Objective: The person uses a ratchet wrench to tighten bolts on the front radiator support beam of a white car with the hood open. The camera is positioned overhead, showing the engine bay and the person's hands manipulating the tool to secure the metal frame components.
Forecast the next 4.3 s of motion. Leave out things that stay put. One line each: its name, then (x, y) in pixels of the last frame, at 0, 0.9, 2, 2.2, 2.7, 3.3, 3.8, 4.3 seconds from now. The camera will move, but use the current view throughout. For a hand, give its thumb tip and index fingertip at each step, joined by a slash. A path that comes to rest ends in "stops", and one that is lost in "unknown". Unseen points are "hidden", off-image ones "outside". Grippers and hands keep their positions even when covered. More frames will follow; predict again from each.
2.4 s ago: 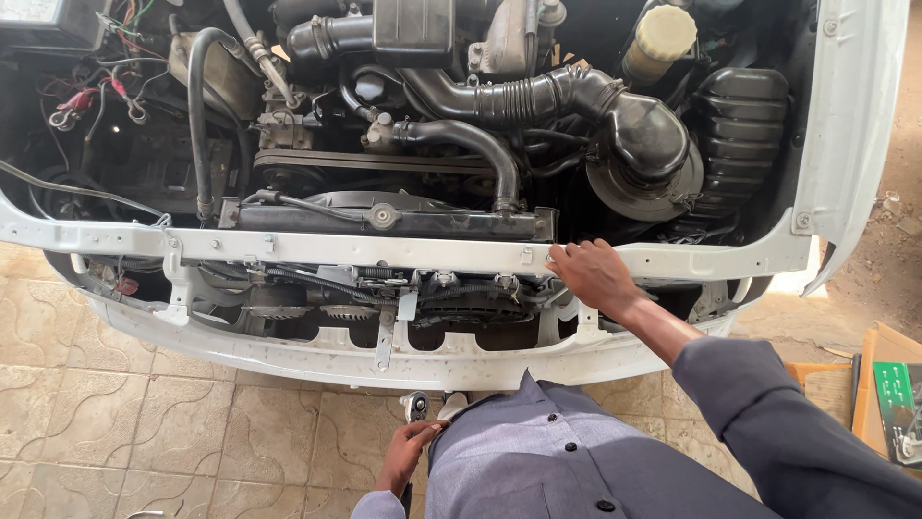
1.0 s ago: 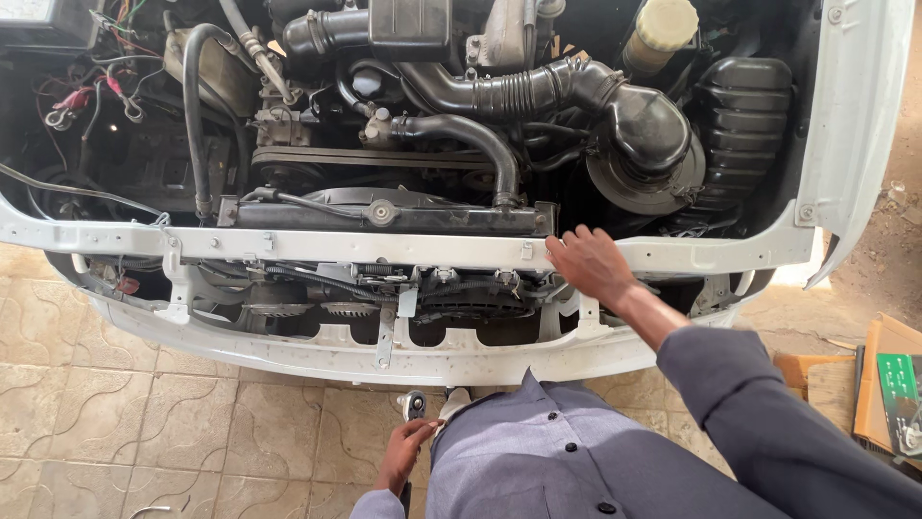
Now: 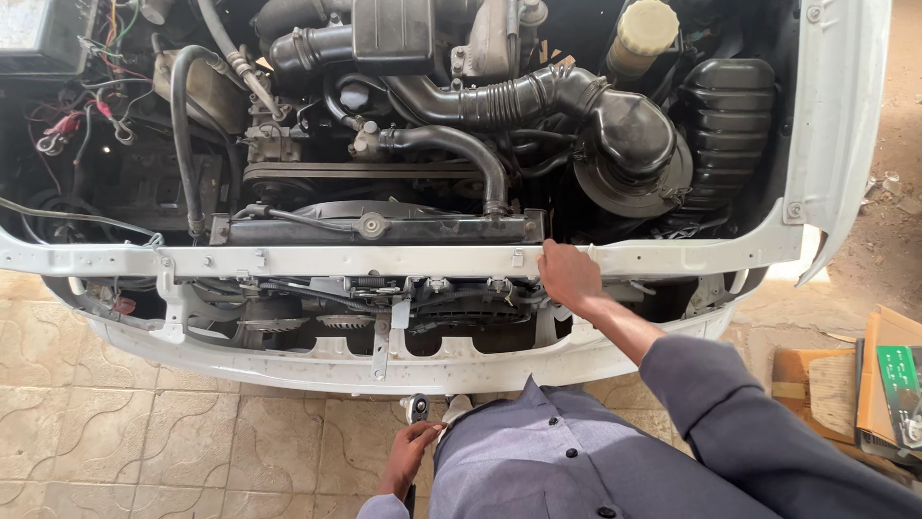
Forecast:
chrome ratchet wrench with black grip: (413, 456) (413, 453) (491, 363) (508, 364) (504, 350) (579, 291) (586, 301) (583, 297)
left hand: (438, 427)/(446, 426) (440, 428)/(447, 427) (533, 377)/(515, 381) (550, 382)/(534, 382) (519, 344)/(525, 360) (536, 333)/(547, 321) (533, 250)/(529, 245) (533, 256)/(532, 259)
right hand: (537, 257)/(546, 260) (534, 264)/(542, 265) (507, 336)/(503, 309) (510, 327)/(506, 309) (539, 319)/(520, 303) (597, 322)/(603, 319) (601, 324)/(605, 321) (597, 319)/(603, 311)

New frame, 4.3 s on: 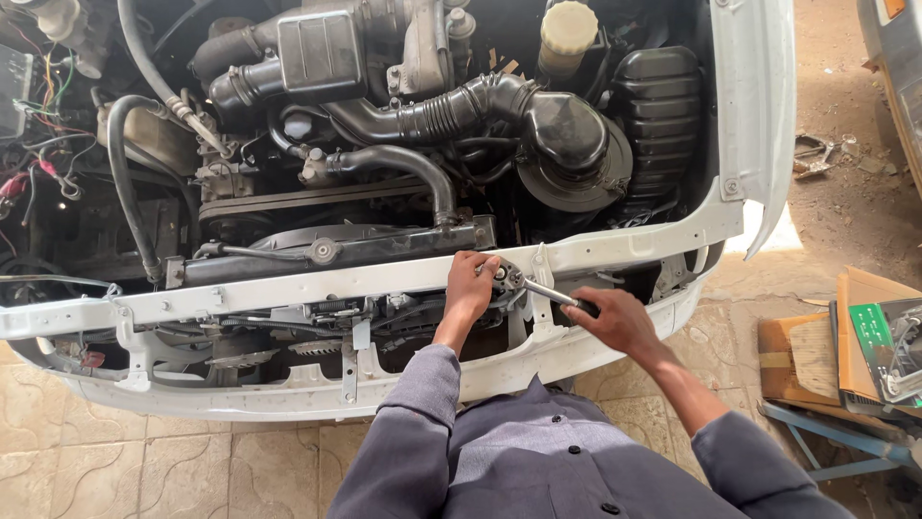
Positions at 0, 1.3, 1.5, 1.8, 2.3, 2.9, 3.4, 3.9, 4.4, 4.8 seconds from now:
chrome ratchet wrench with black grip: (549, 293) (535, 309) (535, 308) (532, 307) (529, 305) (542, 277) (544, 283) (552, 253) (549, 294) (552, 286)
right hand: (564, 313)/(570, 304) (543, 337)/(557, 337) (550, 334)/(566, 333) (548, 333)/(564, 331) (542, 332)/(555, 331) (569, 291)/(575, 288) (562, 308)/(575, 296) (589, 258)/(597, 242) (577, 320)/(586, 312) (585, 316)/(595, 304)

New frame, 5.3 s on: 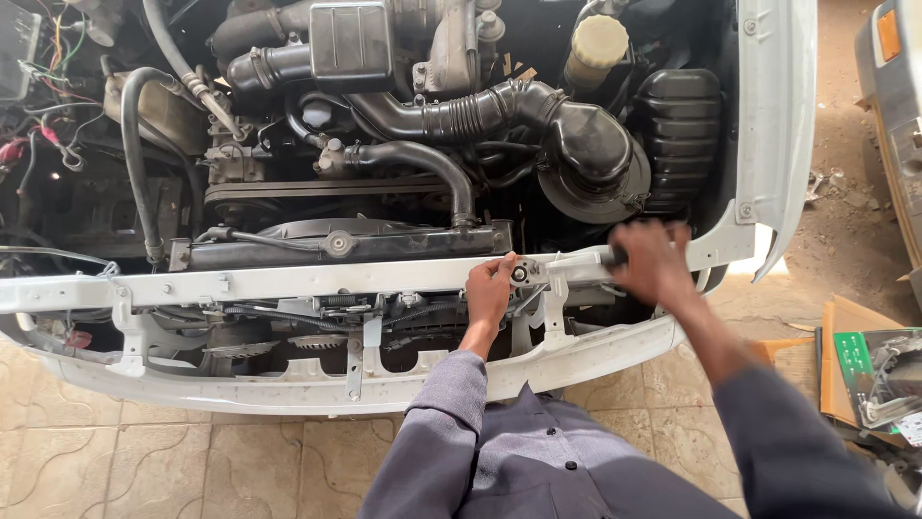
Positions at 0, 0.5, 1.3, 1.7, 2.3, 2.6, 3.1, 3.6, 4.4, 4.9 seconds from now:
chrome ratchet wrench with black grip: (572, 262) (571, 302) (559, 322) (570, 243) (563, 319) (581, 276) (571, 309) (581, 282) (567, 297) (565, 305)
left hand: (512, 253)/(520, 259) (515, 251)/(530, 261) (531, 256)/(527, 267) (519, 247)/(529, 264) (531, 252)/(532, 274) (522, 256)/(524, 265) (531, 253)/(528, 269) (524, 260)/(529, 258) (506, 258)/(523, 260) (504, 253)/(525, 259)
right hand: (611, 273)/(621, 258) (592, 336)/(605, 319) (576, 359)/(590, 350) (608, 232)/(606, 204) (578, 355)/(594, 339) (604, 288)/(618, 259) (588, 344)/(595, 324) (607, 304)/(619, 280) (581, 327)/(590, 301) (581, 337)/(590, 319)

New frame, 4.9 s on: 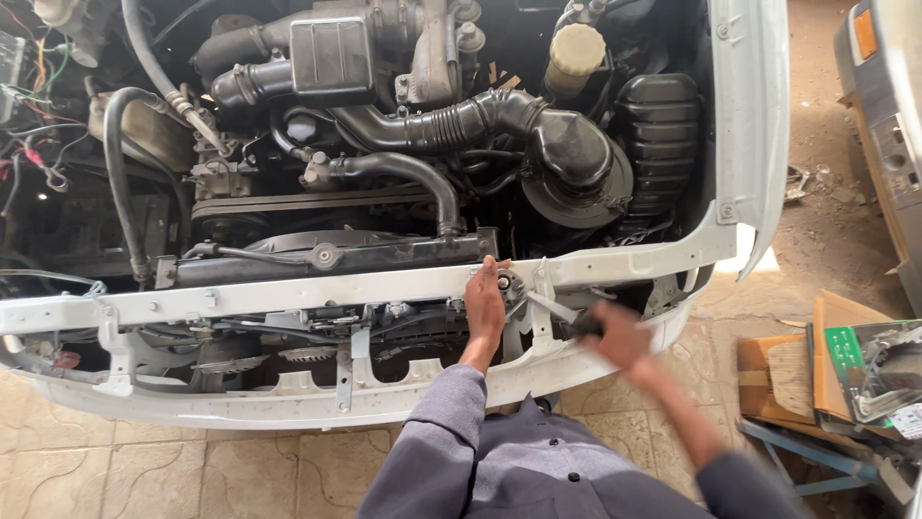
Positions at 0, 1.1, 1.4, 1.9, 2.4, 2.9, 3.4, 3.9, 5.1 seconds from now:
chrome ratchet wrench with black grip: (552, 307) (537, 329) (555, 290) (547, 310) (560, 274) (543, 326) (560, 269) (529, 331) (556, 289)
right hand: (569, 338)/(578, 320) (549, 377)/(569, 364) (587, 311)/(593, 291) (578, 345)/(579, 326) (602, 285)/(598, 250) (558, 364)/(567, 335) (598, 283)/(596, 248) (535, 382)/(549, 359) (598, 318)/(607, 280)

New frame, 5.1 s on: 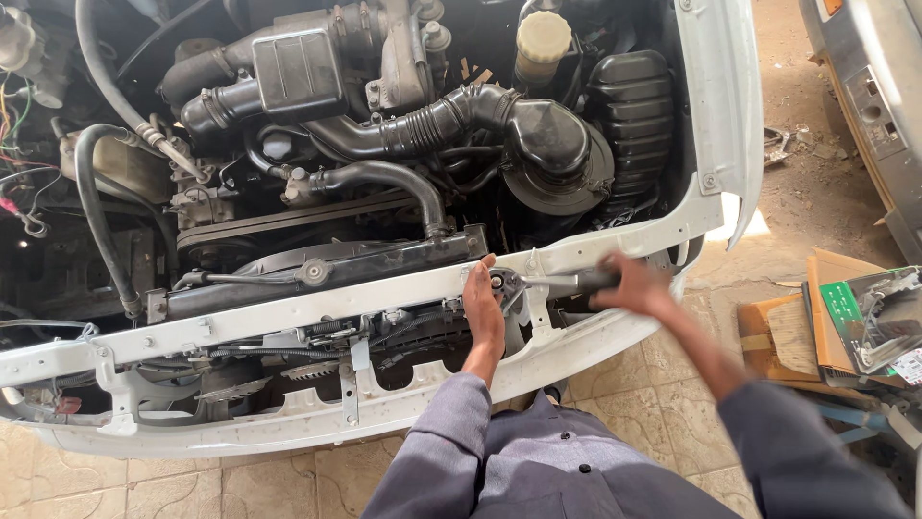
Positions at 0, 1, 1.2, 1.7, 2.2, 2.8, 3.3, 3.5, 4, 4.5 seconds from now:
chrome ratchet wrench with black grip: (550, 281) (553, 273) (552, 259) (535, 319) (555, 272) (554, 286) (542, 308) (535, 326) (554, 266) (536, 320)
left hand: (479, 267)/(494, 258) (484, 271)/(492, 259) (486, 268)/(494, 258) (483, 265)/(494, 255) (487, 264)/(493, 254) (489, 262)/(496, 253) (489, 256)/(504, 253) (492, 254)/(508, 255) (487, 262)/(506, 260) (485, 263)/(504, 262)
right hand: (595, 306)/(600, 267) (596, 291)/(605, 262) (592, 263)/(595, 233) (555, 366)/(571, 357) (597, 282)/(591, 256) (578, 303)/(591, 277) (560, 348)/(570, 339) (548, 372)/(559, 367) (597, 271)/(593, 243) (566, 363)/(572, 346)

